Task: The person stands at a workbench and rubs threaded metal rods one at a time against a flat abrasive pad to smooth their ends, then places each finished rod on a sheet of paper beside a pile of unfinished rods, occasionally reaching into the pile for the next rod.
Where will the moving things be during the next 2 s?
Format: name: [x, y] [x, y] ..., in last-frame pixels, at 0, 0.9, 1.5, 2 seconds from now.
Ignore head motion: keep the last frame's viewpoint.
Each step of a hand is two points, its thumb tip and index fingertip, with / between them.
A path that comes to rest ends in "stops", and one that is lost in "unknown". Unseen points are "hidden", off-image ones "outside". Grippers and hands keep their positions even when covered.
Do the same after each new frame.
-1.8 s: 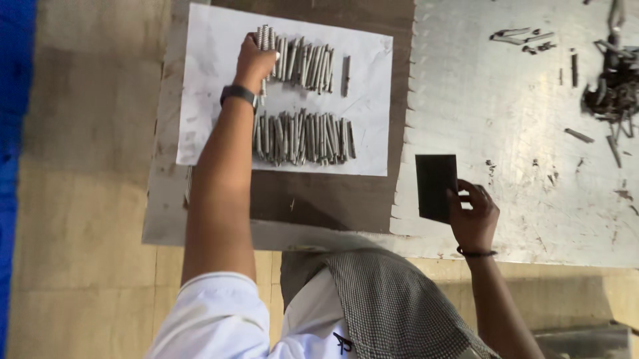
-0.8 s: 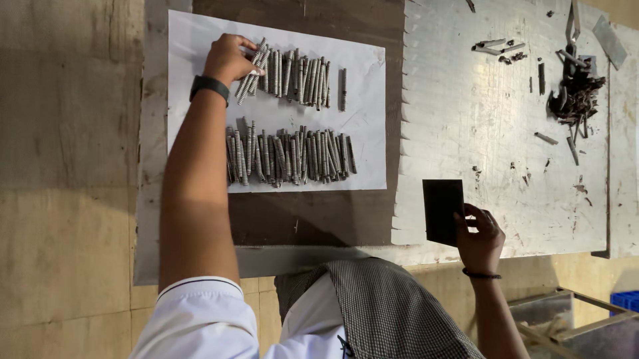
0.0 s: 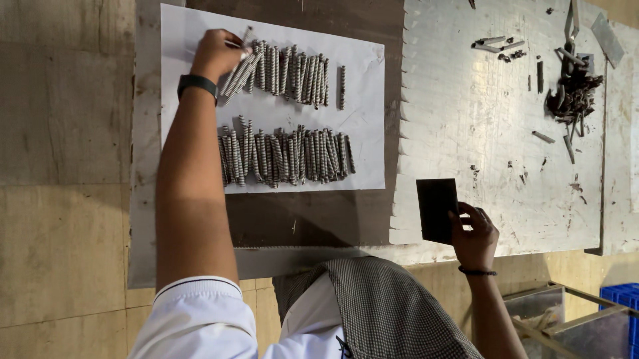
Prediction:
flat metal scraper: [437, 209] [437, 214] [459, 235] [448, 258]
white paper sheet with rods: [277, 105] [277, 106] [265, 103] [249, 92]
left hand: [259, 45]/[246, 39] [189, 94]/[168, 95] [164, 86]/[163, 85] [138, 67]/[128, 60]
right hand: [452, 213]/[456, 205] [450, 219]/[456, 212] [472, 244]/[474, 237] [444, 256]/[450, 248]

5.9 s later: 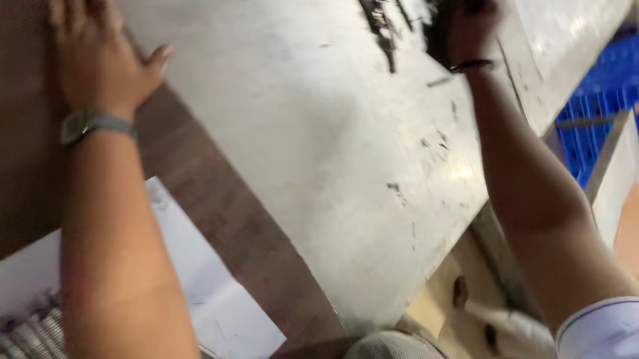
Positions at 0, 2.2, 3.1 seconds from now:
flat metal scraper: [444, 30] hidden [422, 190]
left hand: [178, 33]/outside [312, 257]/[255, 282] [344, 276]/[314, 251]

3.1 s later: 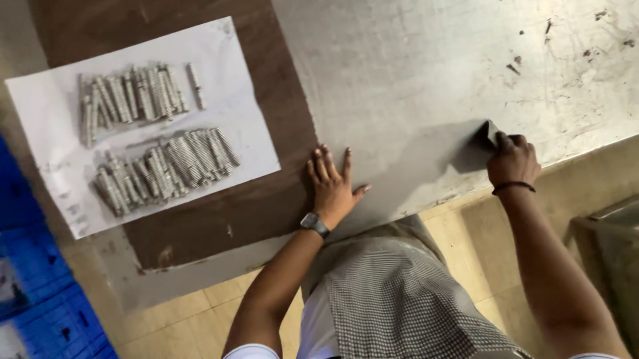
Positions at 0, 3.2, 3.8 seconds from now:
flat metal scraper: [491, 138] [454, 183] [448, 151]
right hand: [496, 143]/[494, 136] [435, 196]/[451, 174] [431, 164]/[445, 142]

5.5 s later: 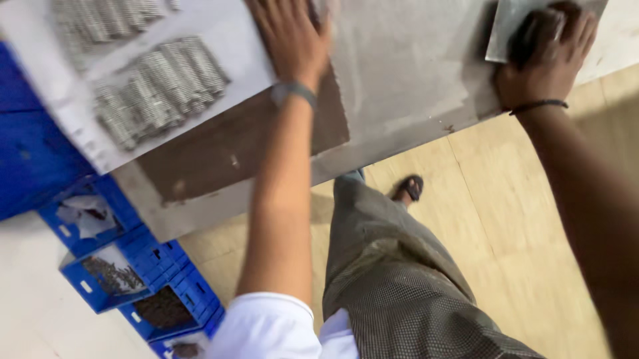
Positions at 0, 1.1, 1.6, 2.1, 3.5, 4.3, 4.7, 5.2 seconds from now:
flat metal scraper: [534, 28] [565, 50] [544, 37] [410, 96] [359, 139] [380, 133] [432, 95] [454, 82]
striped rod: hidden hidden hidden hidden [376, 108] [389, 99] [396, 95] [396, 95]
right hand: [523, 62]/[539, 20] [544, 79]/[554, 46] [517, 68]/[535, 29] [411, 126]/[396, 99] [357, 154]/[345, 135] [393, 142]/[383, 124] [443, 96]/[426, 90] [454, 95]/[451, 72]

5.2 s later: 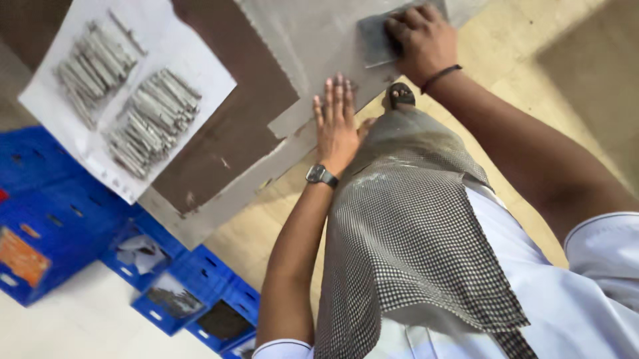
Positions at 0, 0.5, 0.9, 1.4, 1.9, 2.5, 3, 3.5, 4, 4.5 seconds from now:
flat metal scraper: [394, 35] [390, 35] [391, 27] [340, 92] [320, 106] [309, 100] [334, 84] [311, 98] [301, 87] [329, 73]
striped rod: [379, 64] [308, 87] [296, 85] hidden hidden [300, 126] stops
striped rod: hidden hidden hidden hidden [293, 104] [285, 89] hidden hidden hidden [289, 108]
striped rod: hidden hidden hidden hidden hidden hidden hidden [286, 92] [267, 81] hidden
left hand: [375, 116]/[344, 79] [317, 79]/[307, 63] [304, 85]/[295, 82] [338, 139]/[311, 110] [316, 127]/[309, 109] [280, 105]/[280, 88] [323, 126]/[303, 101] [303, 124]/[298, 104] [275, 111]/[272, 87] [293, 108]/[287, 85]
right hand: [399, 46]/[389, 27] [392, 53]/[377, 30] [395, 40]/[380, 24] [343, 100]/[327, 91] [328, 110]/[314, 103] [309, 102]/[296, 94] [334, 89]/[322, 81] [315, 107]/[301, 98] [301, 90]/[287, 80] [330, 73]/[318, 68]

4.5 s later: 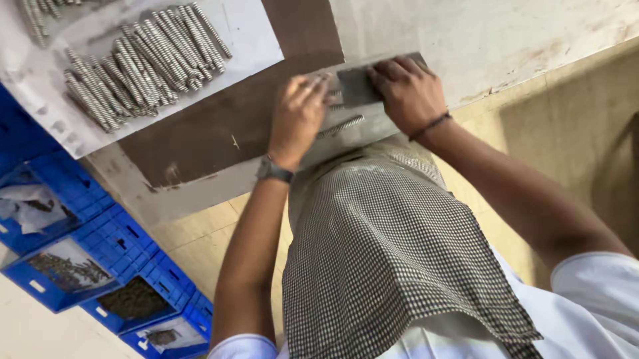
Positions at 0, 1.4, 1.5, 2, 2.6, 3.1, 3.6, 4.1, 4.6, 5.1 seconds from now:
flat metal scraper: [379, 80] [423, 32] [450, 28] outside [358, 55] [331, 46] [340, 47] [337, 38] [321, 20] [350, 27]
striped rod: hidden [329, 67] [328, 67] [325, 60] [326, 73] [326, 84] stops
striped rod: hidden hidden hidden hidden hidden [317, 28] [319, 15] [322, 38] [325, 61] [325, 61]
striped rod: hidden hidden hidden hidden hidden hidden hidden hidden [304, 2] [317, 12]
left hand: [329, 102]/[333, 77] [315, 71]/[306, 56] [327, 87]/[318, 63] [329, 70]/[324, 49] [335, 80]/[334, 54] [310, 68]/[312, 43] [312, 19]/[309, 11] [320, 59]/[320, 35] [300, 42]/[304, 16] [311, 15]/[306, 0]
right hand: [382, 81]/[370, 70] [410, 32]/outside [444, 27]/outside outside [352, 62]/[343, 47] [332, 54]/[319, 35] [349, 50]/[332, 38] [338, 44]/[330, 32] [325, 27]/[311, 12] [363, 19]/[352, 11]

